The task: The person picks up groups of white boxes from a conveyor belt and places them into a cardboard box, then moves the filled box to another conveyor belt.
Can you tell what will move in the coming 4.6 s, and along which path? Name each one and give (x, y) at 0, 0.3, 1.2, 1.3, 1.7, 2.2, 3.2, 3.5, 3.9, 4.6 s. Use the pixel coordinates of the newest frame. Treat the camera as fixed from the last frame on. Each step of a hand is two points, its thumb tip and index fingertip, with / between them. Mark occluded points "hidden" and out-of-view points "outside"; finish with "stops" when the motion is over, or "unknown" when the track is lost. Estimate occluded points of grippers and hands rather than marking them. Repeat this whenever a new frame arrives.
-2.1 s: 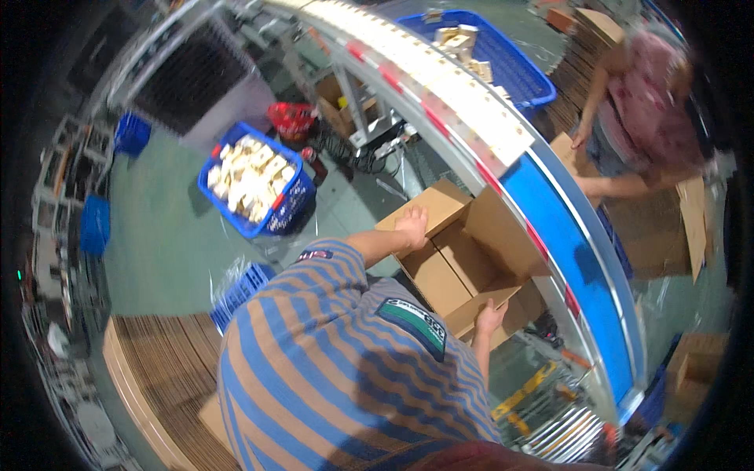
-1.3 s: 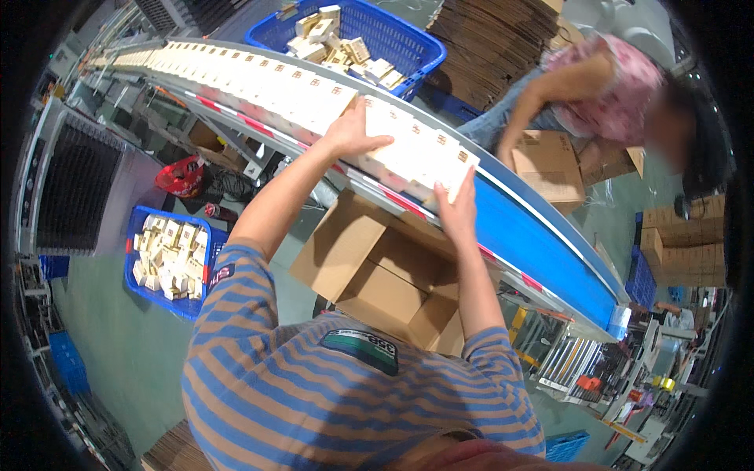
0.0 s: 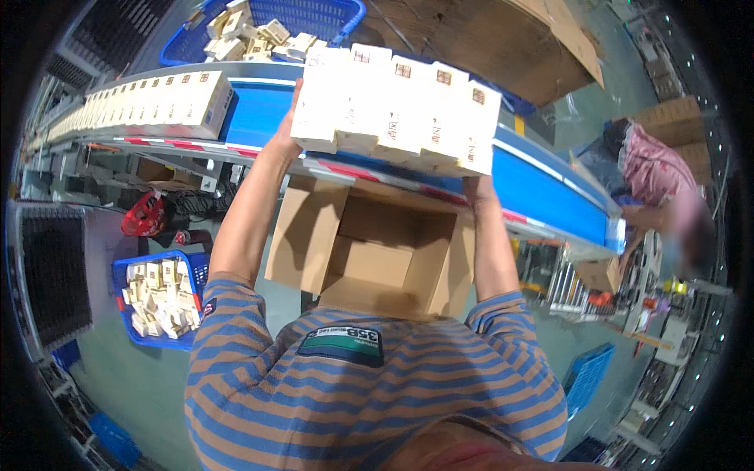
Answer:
group of white boxes: (395, 112) (412, 271) (386, 268) (387, 267) (385, 264) (376, 265) (374, 274) stops
group of white boxes: hidden hidden hidden hidden hidden (284, 109) (414, 228) (392, 224) (406, 230) (394, 221)
left hand: (301, 80)/(330, 82) (338, 243)/(339, 226) (372, 262)/(355, 242) (373, 269)/(358, 249) (374, 290)/(365, 279) (361, 227)/(356, 214) (378, 222)/(361, 175) (368, 270)/(386, 228) (398, 242)/(392, 223) (364, 227)/(363, 215)
right hand: (479, 135)/(464, 124) (474, 273)/(458, 260) (383, 248)/(395, 250) (387, 235)/(385, 241) (358, 243)/(357, 238) (396, 248)/(398, 225) (466, 245)/(498, 205) (396, 275)/(406, 232) (398, 235)/(401, 208) (386, 252)/(388, 225)

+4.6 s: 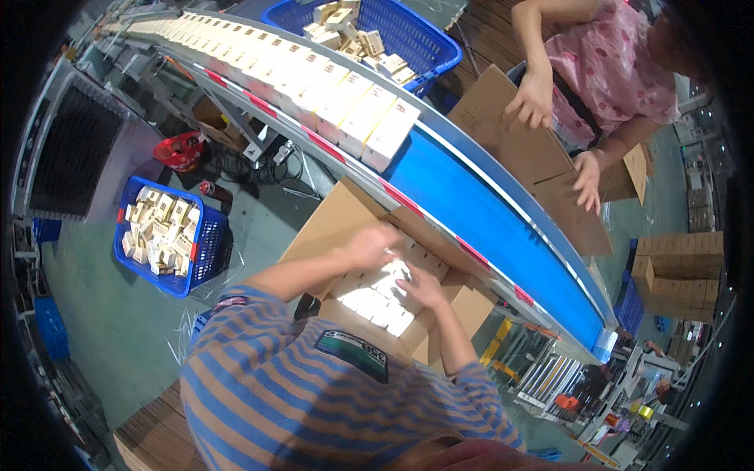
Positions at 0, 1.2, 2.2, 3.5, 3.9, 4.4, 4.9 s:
group of white boxes: (348, 106) (387, 135) (333, 69) (385, 301) (374, 312) stops
group of white boxes: hidden hidden hidden hidden (290, 76) (306, 90) (444, 177)
left hand: (388, 251)/(391, 239) (313, 111)/(293, 84) (290, 32)/(290, 32) (357, 254)/(348, 244) (378, 292)/(386, 267) (284, 63)/(257, 50) (424, 159)/(418, 137)
right hand: (396, 282)/(406, 258) (450, 185)/(471, 178) (410, 98)/(403, 95) (432, 293)/(434, 298) (394, 295)/(400, 276) (447, 209)/(459, 199) (481, 198)/(494, 193)

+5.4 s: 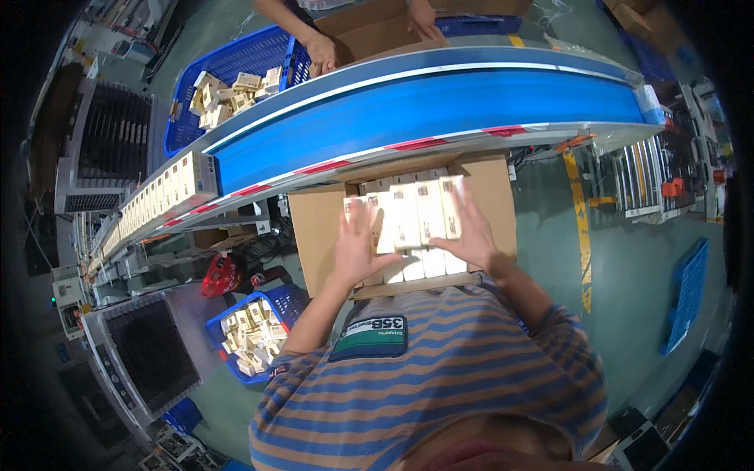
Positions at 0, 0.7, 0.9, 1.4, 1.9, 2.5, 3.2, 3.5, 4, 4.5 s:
brown cardboard box: (406, 230) (406, 230) (406, 230) (404, 235) (390, 234) (413, 231) (451, 215) (469, 214) (594, 233) (654, 197)
group of white boxes: (404, 215) (401, 199) (399, 195) hidden hidden hidden hidden hidden hidden hidden
left hand: (392, 249)/(362, 201) (404, 243)/(393, 200) (397, 251)/(386, 216) (397, 290)/(396, 272) (415, 243)/(399, 204) (357, 216)/(349, 211) (388, 194)/(390, 189) (400, 178)/(403, 187) (562, 189)/(553, 200) (623, 165)/(623, 175)
right hand: (437, 235)/(453, 187) (417, 220)/(418, 186) (413, 203)/(417, 170) (439, 251)/(439, 227) (433, 248)/(452, 211) (442, 221)/(464, 204) (499, 192)/(509, 190) (541, 206)/(534, 215) (643, 247)/(633, 254) (689, 202)/(685, 210)

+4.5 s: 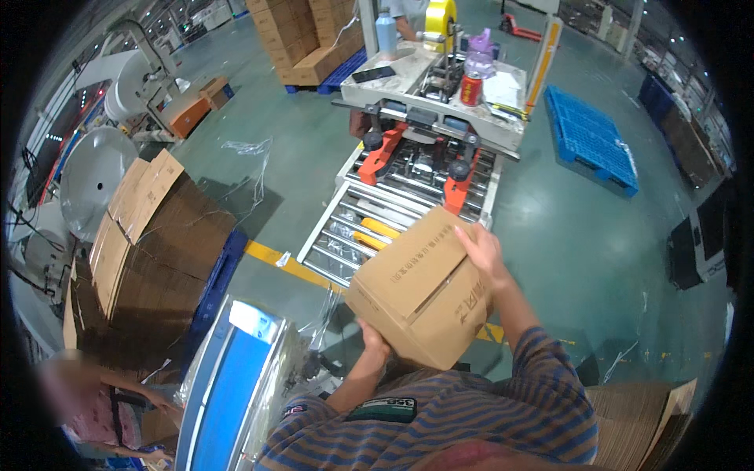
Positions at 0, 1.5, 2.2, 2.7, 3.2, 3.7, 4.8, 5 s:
brown cardboard box: (421, 288) (420, 164) hidden hidden hidden hidden hidden hidden
left hand: (357, 318)/(377, 310) (415, 372)/(408, 377) outside outside unknown
right hand: (454, 236)/(467, 236) (423, 293)/(414, 286) (393, 424)/(383, 413) outside outside outside outside outside

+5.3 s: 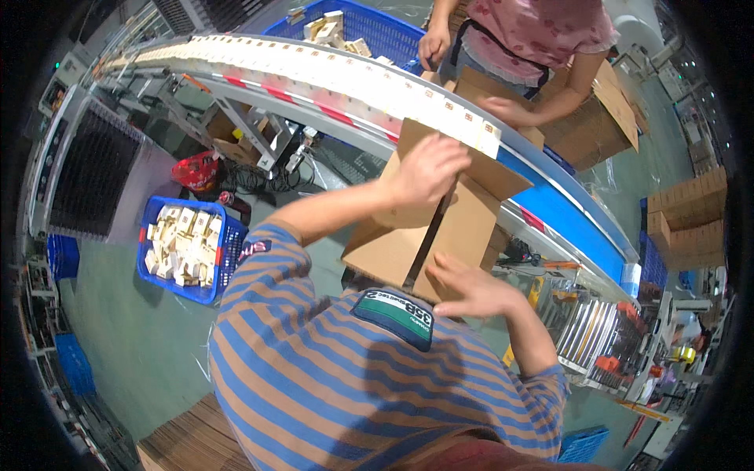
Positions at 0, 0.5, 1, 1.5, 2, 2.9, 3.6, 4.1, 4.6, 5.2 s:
brown cardboard box: (430, 224) (410, 240) (430, 257) (438, 268) (439, 256) (410, 217) (411, 229) stops
left hand: (446, 181)/(462, 159) (449, 167)/(433, 150) (421, 194)/(418, 170) (446, 292)/(454, 280) (389, 295)/(404, 266) (372, 230)/(355, 202) stops
right hand: (432, 315)/(430, 265) (434, 243)/(436, 230) (490, 250)/(504, 228) (510, 273)/(494, 279) (490, 248)/(482, 245) (455, 258)/(474, 245) stops

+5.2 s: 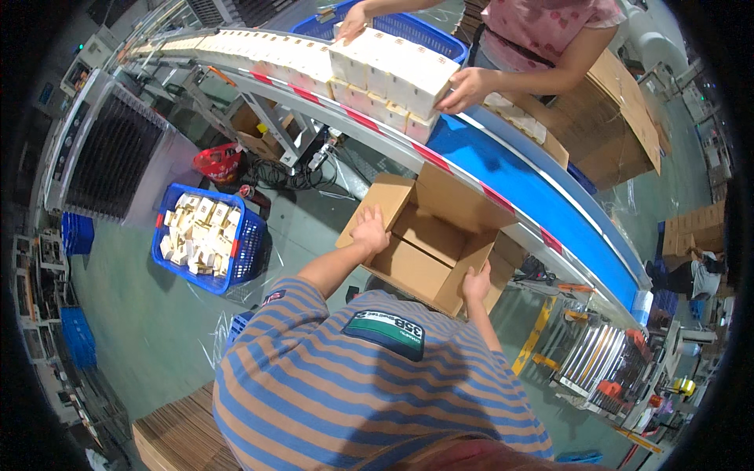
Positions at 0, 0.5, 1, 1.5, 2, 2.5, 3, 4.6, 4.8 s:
brown cardboard box: (430, 241) (430, 241) (430, 242) (431, 243) (431, 243) (437, 244) (440, 242) (424, 225) (424, 225)
group of white boxes: hidden hidden hidden hidden hidden hidden (405, 102) (385, 101) (432, 121)
left hand: (388, 234)/(374, 205) (387, 234)/(374, 205) (385, 235)/(372, 204) (386, 235)/(372, 204) (385, 234)/(372, 204) (385, 236)/(371, 201) (386, 237)/(370, 201) (346, 46)/(353, 66) (378, 69)/(388, 83)
right hand: (470, 268)/(486, 259) (469, 269)/(485, 260) (468, 269)/(485, 260) (467, 268)/(485, 260) (468, 268)/(485, 260) (466, 266)/(485, 259) (468, 267)/(484, 259) (458, 104)/(452, 106) (499, 130)/(482, 132)

